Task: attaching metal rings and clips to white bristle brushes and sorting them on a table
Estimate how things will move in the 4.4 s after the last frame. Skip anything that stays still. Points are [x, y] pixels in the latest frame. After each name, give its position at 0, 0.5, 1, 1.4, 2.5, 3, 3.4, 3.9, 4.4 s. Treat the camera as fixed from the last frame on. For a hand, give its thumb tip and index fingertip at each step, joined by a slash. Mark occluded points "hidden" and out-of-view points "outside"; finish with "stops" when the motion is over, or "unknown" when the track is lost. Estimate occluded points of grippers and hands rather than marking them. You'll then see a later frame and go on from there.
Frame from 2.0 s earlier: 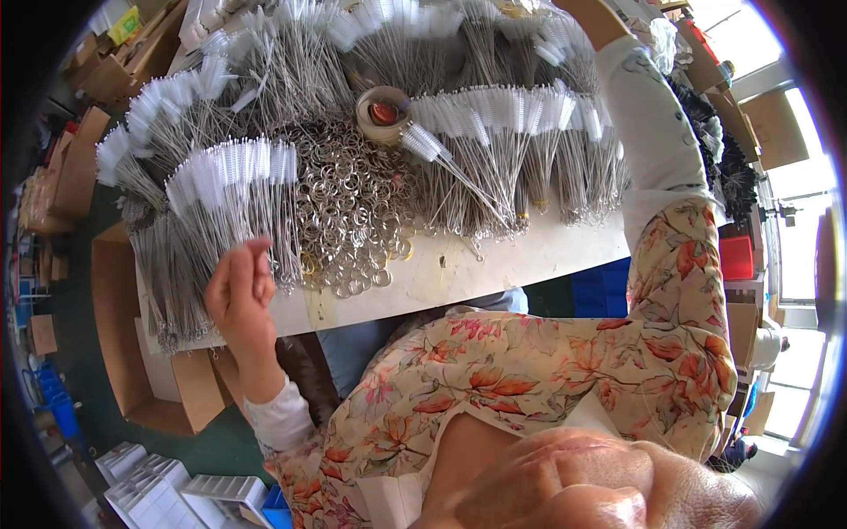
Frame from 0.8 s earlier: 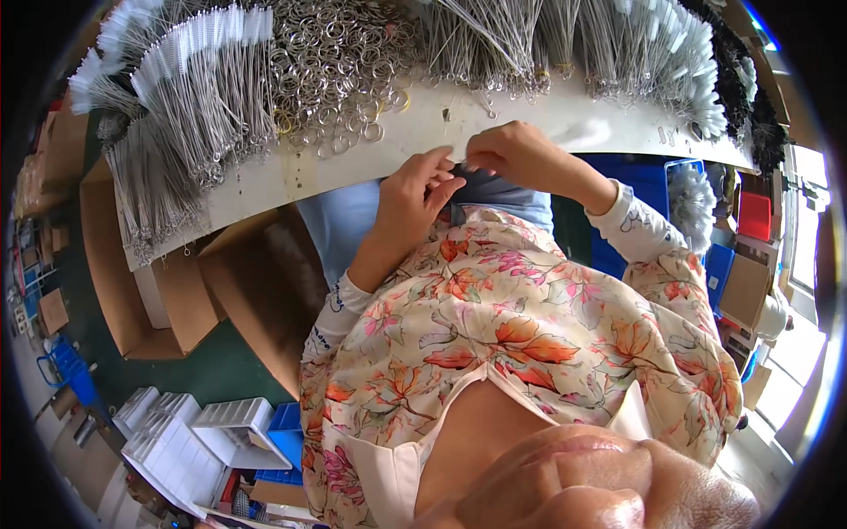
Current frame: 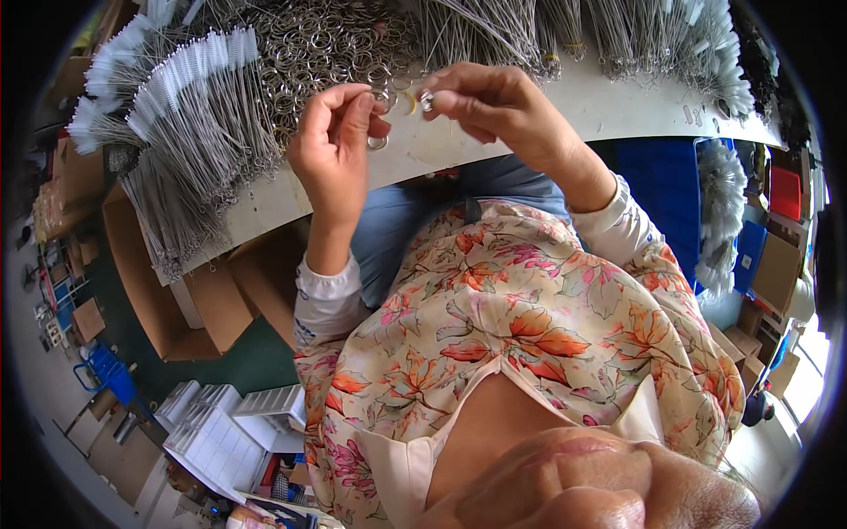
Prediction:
bunch of white bristle brushes: [431, 102] [554, 105] [404, 130] [397, 139] [427, 178] [408, 169] [433, 179] [527, 140] hidden
metal split ring: [381, 99] [403, 147] [389, 140] [389, 140] [395, 165] [400, 168] [399, 167] [381, 146] hidden
left hand: [370, 96]/[372, 93] [391, 148]/[397, 122] [384, 155]/[366, 122] [382, 149]/[376, 114] [382, 173]/[378, 143] [392, 171]/[387, 143] [394, 178]/[390, 147] [378, 157]/[372, 128] [251, 81]/[238, 93]
right hand: [440, 103]/[432, 113] [434, 169]/[419, 164] [410, 129]/[400, 137] [408, 137]/[395, 137] [415, 171]/[413, 175] [420, 171]/[409, 166] [413, 164]/[411, 168] [412, 158]/[406, 150] [428, 89]/[418, 80]

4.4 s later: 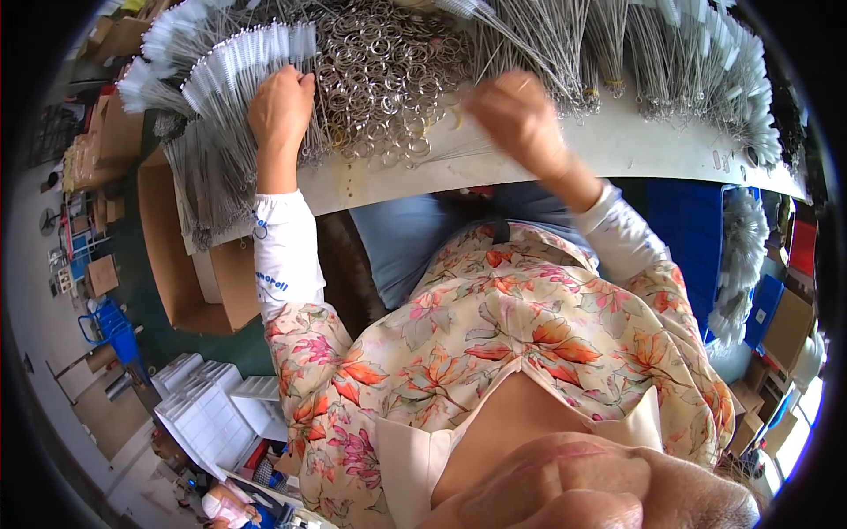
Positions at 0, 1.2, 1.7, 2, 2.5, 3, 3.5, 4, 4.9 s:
second bunch of white bristle brushes: hidden hidden [159, 172] [156, 184] [179, 159] [199, 154] [215, 173] [581, 42] [499, 159]
left hand: [310, 76]/[295, 84] [209, 174]/[210, 185] [181, 188]/[181, 176] [164, 193]/[170, 180] [187, 167]/[204, 157] [206, 166]/[224, 157] [220, 184]/[239, 174] [563, 74]/[573, 40] [500, 214]/[485, 99]
right hand: [476, 110]/[468, 101] [711, 63]/[711, 64] [708, 23]/[711, 25] [788, 125]/[782, 117] [707, 95]/[712, 109] [702, 47]/[707, 53] unknown

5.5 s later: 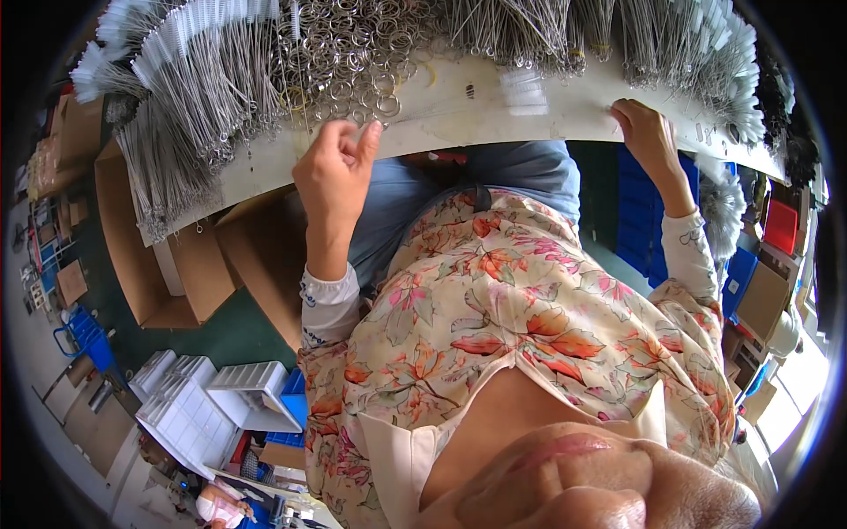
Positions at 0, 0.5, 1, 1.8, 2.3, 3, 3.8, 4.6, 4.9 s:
bunch of white bristle brushes: [500, 97] [539, 107] [495, 128] [433, 153] [409, 156] [390, 185] [310, 219] hidden hidden
metal split ring: hidden [380, 97] [403, 109] [404, 100] [394, 112] [376, 137] hidden hidden hidden
second bunch of white bristle brushes: [622, 116] [417, 132] [434, 151] [420, 113] [420, 113] [390, 143] [310, 219] hidden hidden
left hand: [368, 129]/[355, 127] [376, 108]/[369, 106] [403, 120]/[408, 86] [390, 103]/[397, 63] [378, 108]/[389, 94] [360, 140]/[371, 133] [337, 226]/[339, 226] [93, 135]/[93, 120] outside/[151, 18]
right hand: [615, 111]/[617, 108] [421, 133]/[423, 129] [441, 149]/[436, 146] [428, 108]/[417, 108] [433, 121]/[423, 115] [402, 147]/[397, 146] [433, 173]/[427, 169] [401, 122]/[384, 115] outside

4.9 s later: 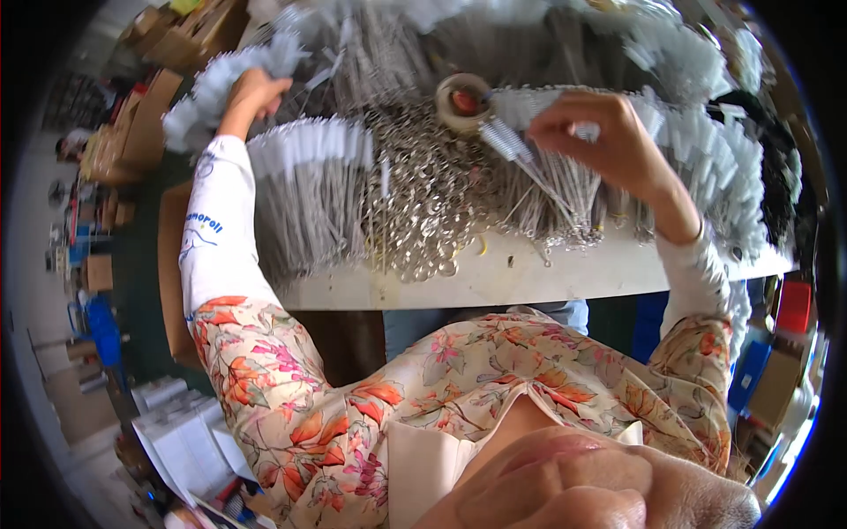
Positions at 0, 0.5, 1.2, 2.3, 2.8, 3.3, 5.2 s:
third bunch of white bristle brushes: hidden [213, 40] [332, 46] [258, 33] [335, 142] [313, 112] [385, 169]
left hand: [286, 87]/[272, 100] [236, 43]/[240, 45] [330, 55]/[325, 56] [243, 15]/[252, 15] [332, 137]/[344, 140] [282, 103]/[292, 105] [359, 158]/[388, 158]
right hand: [547, 132]/[537, 127] [512, 43]/[515, 49] [615, 11]/[612, 11] [633, 2]/outside [568, 31]/[577, 25] outside [414, 84]/[398, 101]

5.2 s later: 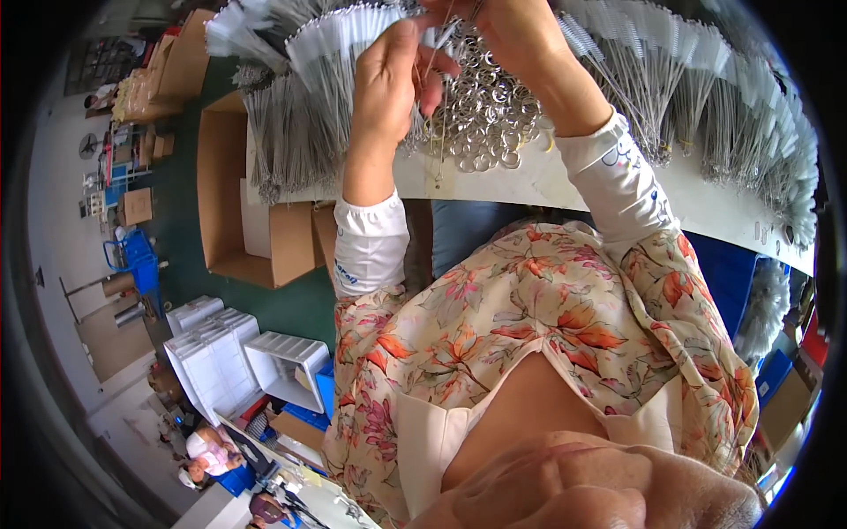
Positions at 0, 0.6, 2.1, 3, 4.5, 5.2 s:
third bunch of white bristle brushes: [439, 40] hidden [616, 205] [655, 220] [560, 148] [565, 175]
left hand: [408, 24]/[443, 31] [435, 15]/[445, 11] [567, 210]/[526, 80] [553, 139]/[544, 134] [549, 153]/[559, 122] [535, 149]/[549, 123]

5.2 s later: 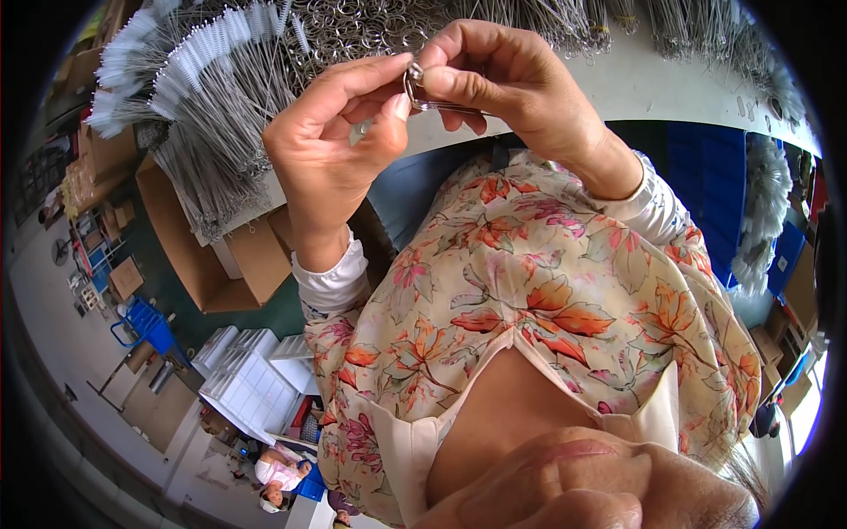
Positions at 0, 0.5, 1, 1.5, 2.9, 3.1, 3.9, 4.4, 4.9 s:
third bunch of white bristle brushes: [457, 107] [554, 96] [531, 85] [531, 85] [531, 85] [531, 85] [531, 85] [531, 85] hidden
metal split ring: [412, 90] [410, 103] [425, 117] [425, 117] [425, 117] [425, 117] [425, 117] hidden hidden
fourth bunch of white bristle brushes: hidden hidden hidden hidden [144, 188] [139, 202] [140, 212] [397, 81] [540, 77]
left hand: [396, 97]/[396, 58] [378, 90]/[375, 70] [294, 57]/[288, 67] [163, 128]/[173, 119] [157, 193]/[160, 185] [150, 205]/[152, 194] [162, 209]/[175, 183] outside [490, 93]/[489, 56]
right hand: [431, 76]/[429, 93] [448, 98]/[448, 96] [481, 10]/outside outside unknown

